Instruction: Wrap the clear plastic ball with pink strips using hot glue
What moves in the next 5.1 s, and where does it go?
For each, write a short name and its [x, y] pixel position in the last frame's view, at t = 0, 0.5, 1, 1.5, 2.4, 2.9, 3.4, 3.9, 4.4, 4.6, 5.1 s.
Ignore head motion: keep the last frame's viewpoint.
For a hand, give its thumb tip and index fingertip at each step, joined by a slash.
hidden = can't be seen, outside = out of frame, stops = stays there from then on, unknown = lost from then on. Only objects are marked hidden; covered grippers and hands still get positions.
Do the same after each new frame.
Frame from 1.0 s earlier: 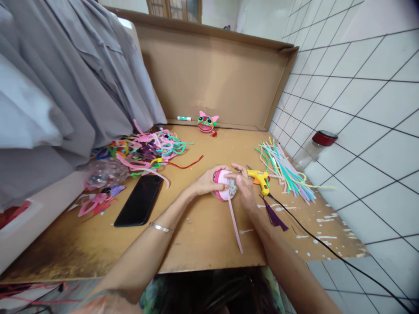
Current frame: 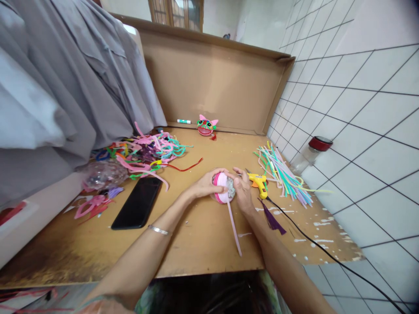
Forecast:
clear plastic ball wrapped with pink strips: [224, 188] [223, 187] [223, 189] [222, 190] [221, 190] [217, 191] [215, 192] [217, 190] [218, 187] [220, 186] [221, 184]
left hand: [226, 191]/[228, 174] [225, 190]/[227, 174] [225, 189]/[228, 177] [223, 190]/[228, 178] [222, 190]/[228, 178] [219, 190]/[225, 180] [216, 189]/[224, 180] [218, 186]/[222, 177] [217, 180]/[220, 168] [215, 190]/[222, 172] [218, 199]/[226, 175]
right hand: [237, 180]/[226, 175] [235, 183]/[223, 178] [234, 182]/[222, 176] [237, 180]/[224, 175] [232, 182]/[221, 175] [221, 193]/[215, 178] [214, 211]/[212, 176] [215, 206]/[213, 175] [216, 201]/[217, 173] [216, 201]/[219, 173] [218, 198]/[222, 172]

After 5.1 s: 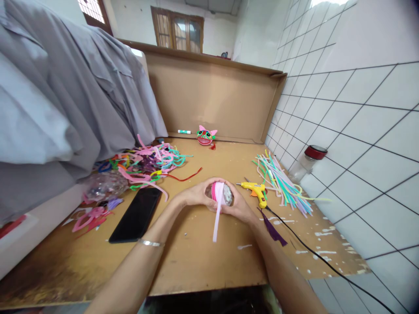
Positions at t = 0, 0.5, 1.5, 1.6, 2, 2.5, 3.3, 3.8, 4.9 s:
yellow hot glue gun: [257, 190] [257, 190] [257, 190] [257, 190] [257, 190] [257, 190] [257, 190] [253, 187] [253, 175]
left hand: [218, 209]/[225, 184] [219, 209]/[223, 180] [219, 210]/[225, 182] [219, 211]/[225, 182] [218, 211]/[225, 182] [218, 212]/[225, 183] [218, 210]/[225, 184] [215, 200]/[217, 178] [210, 202]/[216, 179]
right hand: [217, 209]/[221, 182] [216, 208]/[221, 180] [216, 210]/[227, 177] [215, 210]/[227, 176] [214, 210]/[226, 176] [214, 211]/[226, 177] [215, 213]/[225, 177] [245, 187]/[255, 181] [249, 182]/[279, 169]

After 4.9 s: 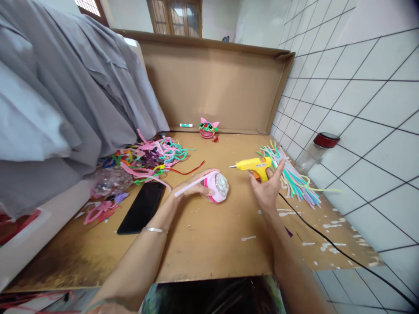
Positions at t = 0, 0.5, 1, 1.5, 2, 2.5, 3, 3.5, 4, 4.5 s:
yellow hot glue gun: [256, 167] [251, 168] [247, 171] stops
right hand: [252, 174]/[284, 159] [249, 175]/[260, 162] [247, 178]/[253, 171] [247, 179]/[249, 178] stops

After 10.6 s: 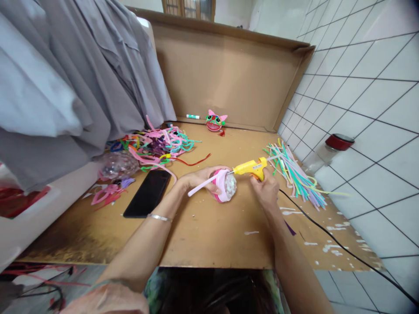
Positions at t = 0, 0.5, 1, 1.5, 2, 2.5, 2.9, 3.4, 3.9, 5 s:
yellow hot glue gun: [253, 167] [253, 167] [253, 167] [252, 168] [265, 166] [266, 172] [261, 173] [269, 178] stops
right hand: [254, 176]/[257, 178] [255, 176]/[256, 177] [254, 176]/[257, 179] [253, 177]/[256, 179] [262, 173]/[270, 170] [265, 176]/[275, 175] [259, 173]/[267, 165] [236, 181]/[228, 177] [236, 185]/[229, 180] [234, 188]/[225, 184]

